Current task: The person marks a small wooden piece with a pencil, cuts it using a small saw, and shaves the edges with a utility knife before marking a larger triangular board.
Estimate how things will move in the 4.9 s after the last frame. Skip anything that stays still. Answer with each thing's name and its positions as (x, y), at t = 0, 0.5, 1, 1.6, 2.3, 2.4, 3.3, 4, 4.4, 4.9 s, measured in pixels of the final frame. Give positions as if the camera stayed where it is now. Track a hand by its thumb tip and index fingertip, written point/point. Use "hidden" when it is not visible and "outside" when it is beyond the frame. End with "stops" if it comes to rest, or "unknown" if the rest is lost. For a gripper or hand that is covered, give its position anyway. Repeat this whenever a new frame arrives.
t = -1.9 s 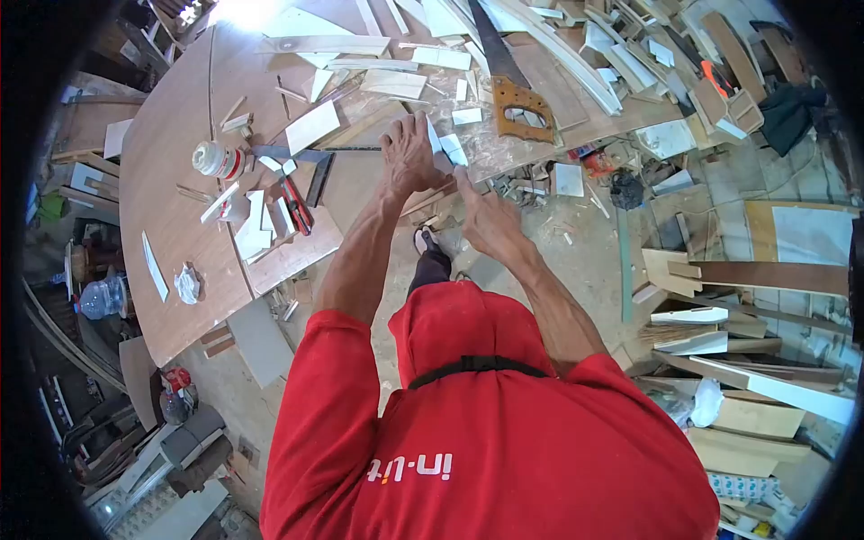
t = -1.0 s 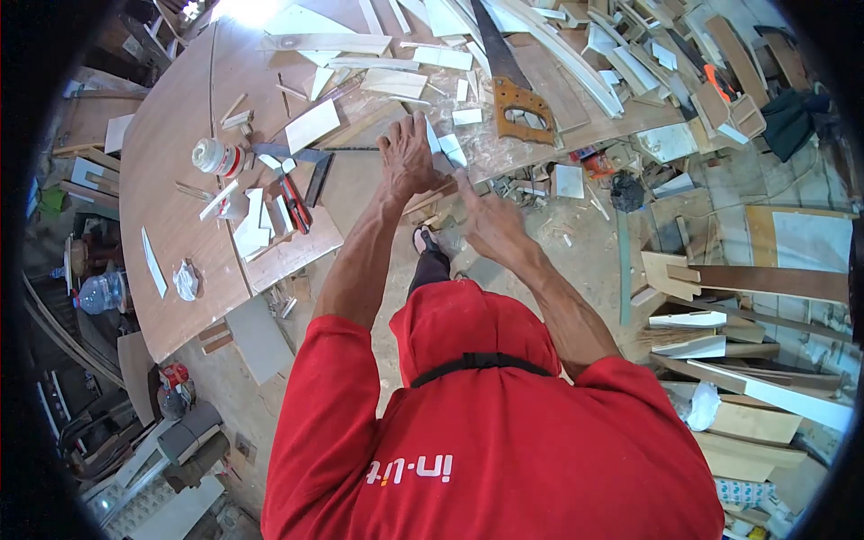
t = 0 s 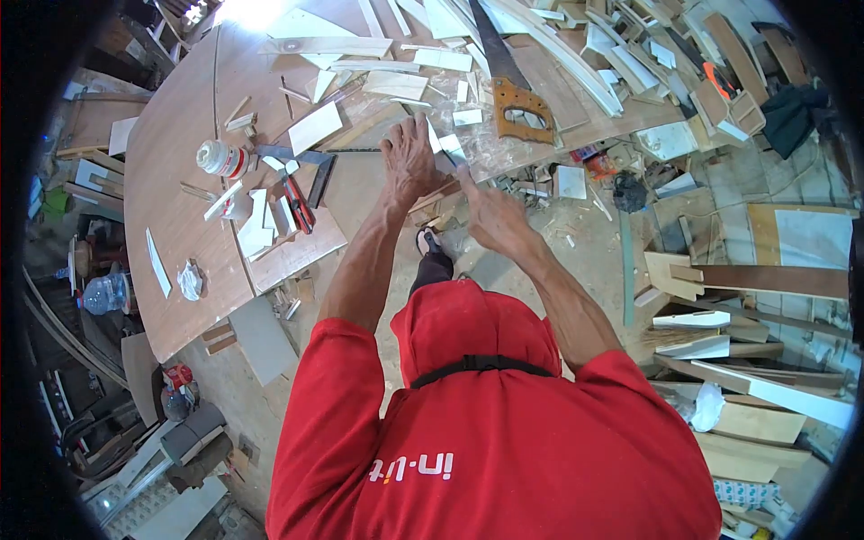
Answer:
small saw with blue blade and red-black handle: (456, 169) (473, 185) (484, 143) (491, 95) (488, 125) (483, 132) (462, 187) (449, 172) (446, 168) (452, 175)
small notched white wooden piece: (444, 146) (442, 144) (438, 148) (437, 125) (429, 129) (431, 132) (437, 150) stops
left hand: (444, 177)/(419, 117) (439, 171)/(418, 118) (440, 180)/(417, 116) (454, 169)/(413, 109) (407, 140)/(411, 135) (409, 142)/(412, 137) (419, 157)/(419, 145) (420, 155)/(415, 150) (422, 152)/(415, 146) (423, 162)/(418, 152)
right hand: (482, 217)/(471, 167) (506, 234)/(489, 180) (476, 167)/(487, 172) (460, 123)/(474, 128) (477, 145)/(475, 160) (474, 152)/(475, 163) (474, 223)/(478, 184) (460, 222)/(465, 175) (459, 218)/(465, 169) (462, 217)/(465, 176)

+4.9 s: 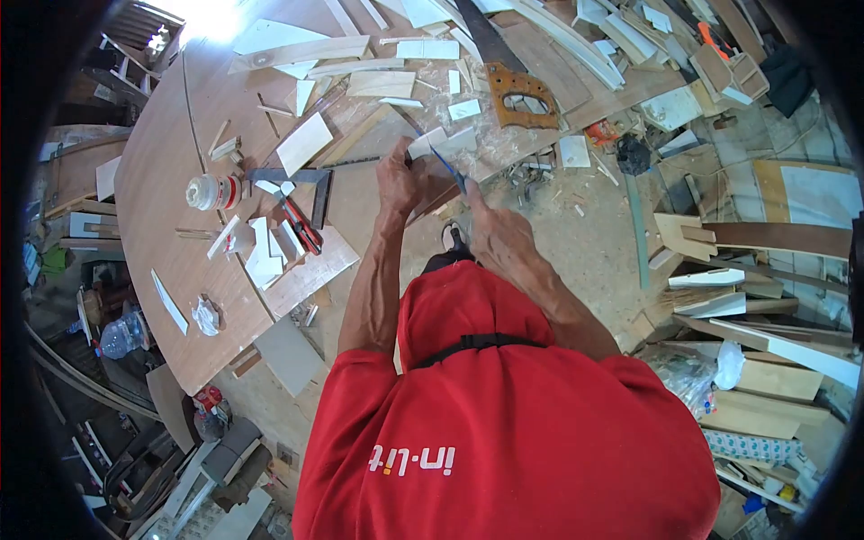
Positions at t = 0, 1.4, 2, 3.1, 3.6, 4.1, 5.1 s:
small saw with blue blade and red-black handle: (459, 180) (473, 193) (477, 195) (473, 191) (477, 191) (475, 190) (467, 180)
right hand: (476, 223)/(473, 178) (490, 225)/(490, 185) (497, 233)/(493, 188) (490, 231)/(488, 188) (492, 233)/(490, 183) (495, 239)/(490, 190) (497, 228)/(481, 175)

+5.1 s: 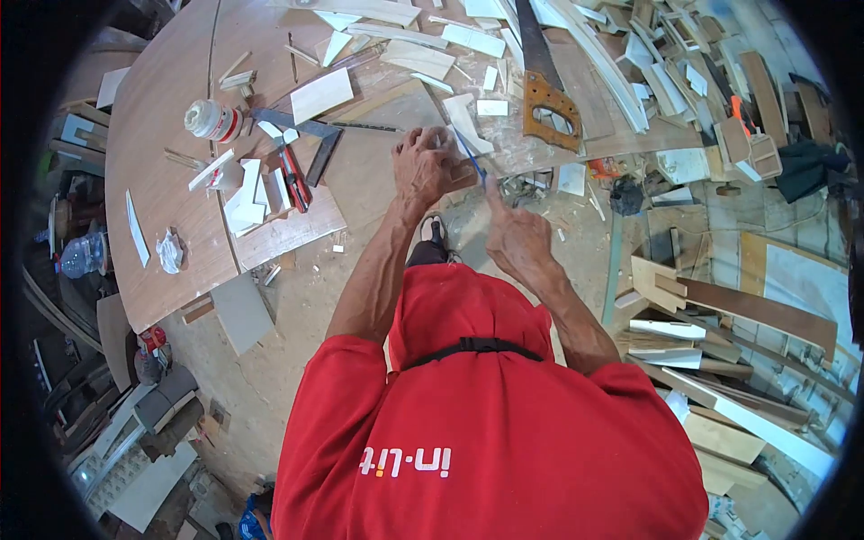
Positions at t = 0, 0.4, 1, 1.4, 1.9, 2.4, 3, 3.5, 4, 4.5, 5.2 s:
small saw with blue blade and red-black handle: (482, 175) (483, 169) (478, 161) (471, 155) (470, 163) (471, 151) (463, 117) (465, 116) (512, 63) (503, 74) (479, 129)
small notched white wooden piece: (463, 132) (462, 129) (462, 105) (472, 108) (468, 110) (460, 103) (453, 70) (458, 67) (458, 56) (445, 87) (429, 69)
left hand: (452, 162)/(452, 145) (468, 173)/(452, 147) (442, 129)/(436, 127) (451, 120)/(447, 117) (449, 126)/(453, 121) (445, 121)/(446, 121) (438, 87)/(436, 89) (439, 82)/(435, 93) (438, 81)/(440, 72) (437, 80)/(426, 63) (422, 56)/(419, 72)
right hand: (498, 231)/(496, 175) (501, 217)/(497, 161) (491, 204)/(493, 158) (473, 192)/(489, 151) (473, 194)/(485, 157) (472, 181)/(484, 149) (468, 152)/(479, 118) (468, 145)/(473, 146) (499, 78)/(499, 90) (478, 102)/(485, 103) (484, 177)/(504, 133)

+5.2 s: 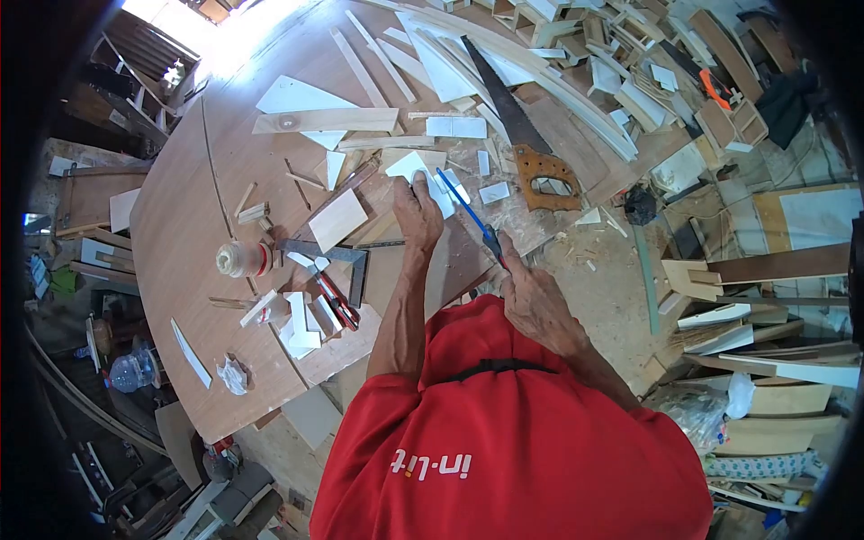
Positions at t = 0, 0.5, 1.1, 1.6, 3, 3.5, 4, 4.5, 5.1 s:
small saw with blue blade and red-black handle: (489, 236) (483, 245) (473, 223) (503, 216) (505, 253) (505, 261) (494, 247) (490, 253) (485, 235)
small notched white wooden piece: (428, 184) (423, 187) (451, 190) (412, 183) (456, 180) (454, 184) (479, 199) (457, 188) (477, 197)
left hand: (417, 174)/(420, 188) (413, 177)/(412, 194) (456, 194)/(448, 198) (406, 178)/(397, 184) (421, 183)/(433, 185) (422, 185)/(433, 187) (442, 192)/(454, 194) (447, 204)/(438, 191) (449, 215)/(447, 203)
right hand: (505, 279)/(511, 233) (498, 290)/(501, 244) (486, 268)/(490, 229) (502, 253)/(510, 251) (516, 277)/(516, 263) (518, 283)/(517, 272) (503, 276)/(508, 263) (500, 282)/(504, 269) (492, 260)/(500, 254)

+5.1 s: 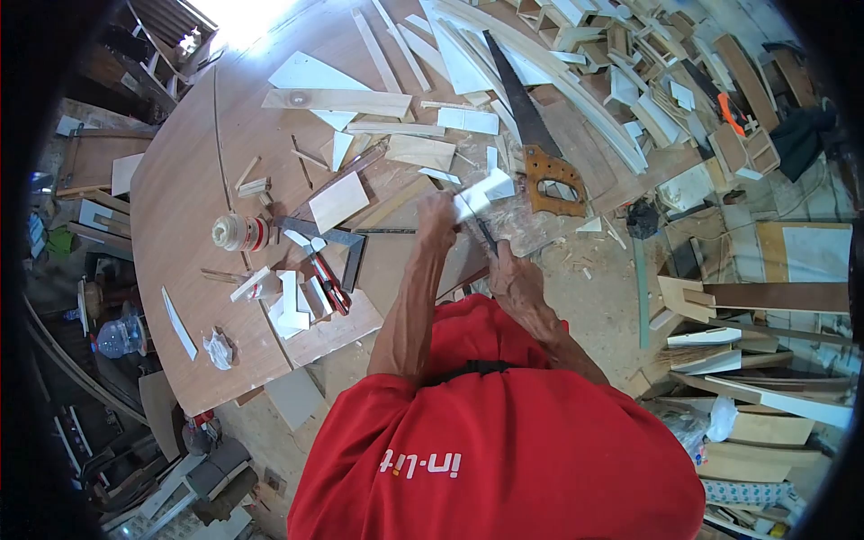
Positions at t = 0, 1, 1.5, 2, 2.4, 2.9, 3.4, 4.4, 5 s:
small saw with blue blade and red-black handle: (486, 232) (478, 226) (483, 236) (482, 240) (479, 240) (485, 177) (452, 172) (467, 193) (467, 193)
small notched white wooden piece: (482, 193) (465, 185) (445, 176) (442, 179) (430, 172) (416, 155) (433, 163) (431, 205) (376, 260)
left hand: (452, 208)/(451, 196) (443, 213)/(440, 197) (431, 204)/(424, 194) (425, 197)/(422, 193) (418, 205)/(411, 194) (376, 166)/(390, 172) (397, 171)/(411, 174) (381, 228)/(412, 217) (376, 297)/(369, 286)
right hand: (491, 258)/(500, 253) (492, 248)/(497, 239) (492, 256)/(499, 247) (489, 259)/(494, 248) (490, 254)/(494, 247) (489, 198)/(501, 189) (449, 174)/(436, 188) (451, 181)/(452, 177) (395, 226)/(395, 209)

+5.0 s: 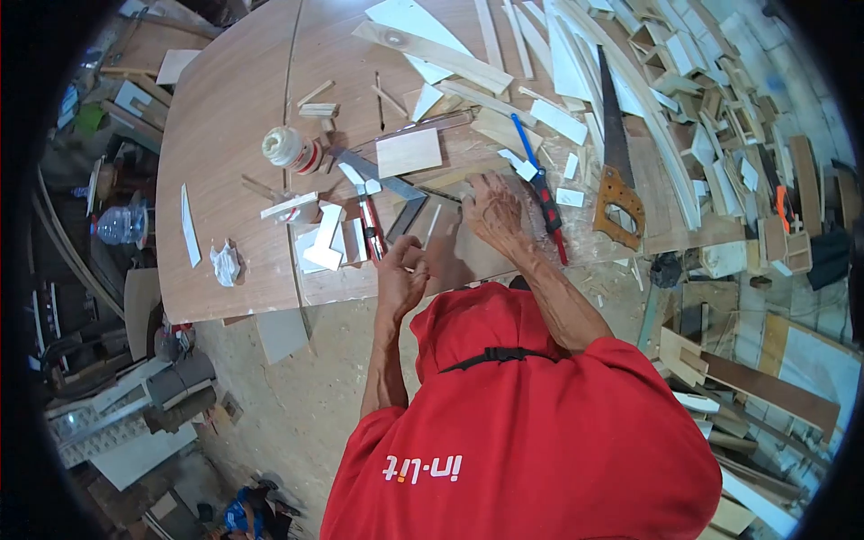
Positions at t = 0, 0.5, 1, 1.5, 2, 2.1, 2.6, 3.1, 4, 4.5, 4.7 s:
small notched white wooden piece: (435, 223) (367, 273) (359, 278) (384, 267) (476, 219) (482, 220) (485, 226) (489, 221) (487, 220) (488, 221) (479, 213)
red utility knife: (371, 223) (371, 223) (366, 213) (383, 180) (502, 229) (494, 238) (488, 250) (495, 245) (509, 267) (501, 264) (501, 237)
left hand: (422, 260)/(419, 246) (365, 293)/(344, 282) (353, 303)/(331, 294) (365, 286)/(356, 277) (455, 231)/(454, 224) (459, 233)/(458, 227) (462, 241)/(461, 233) (461, 240)/(461, 232) (462, 237)/(461, 230) (463, 237)/(461, 228) (457, 229)/(453, 223)
right hand: (466, 196)/(471, 179) (374, 211)/(380, 200) (362, 215)/(383, 191) (386, 176)/(398, 165) (500, 241)/(508, 236) (498, 254)/(507, 245) (493, 267)/(499, 256) (495, 259)/(501, 252) (499, 255)/(500, 270) (491, 250)/(493, 266) (493, 237)/(496, 246)

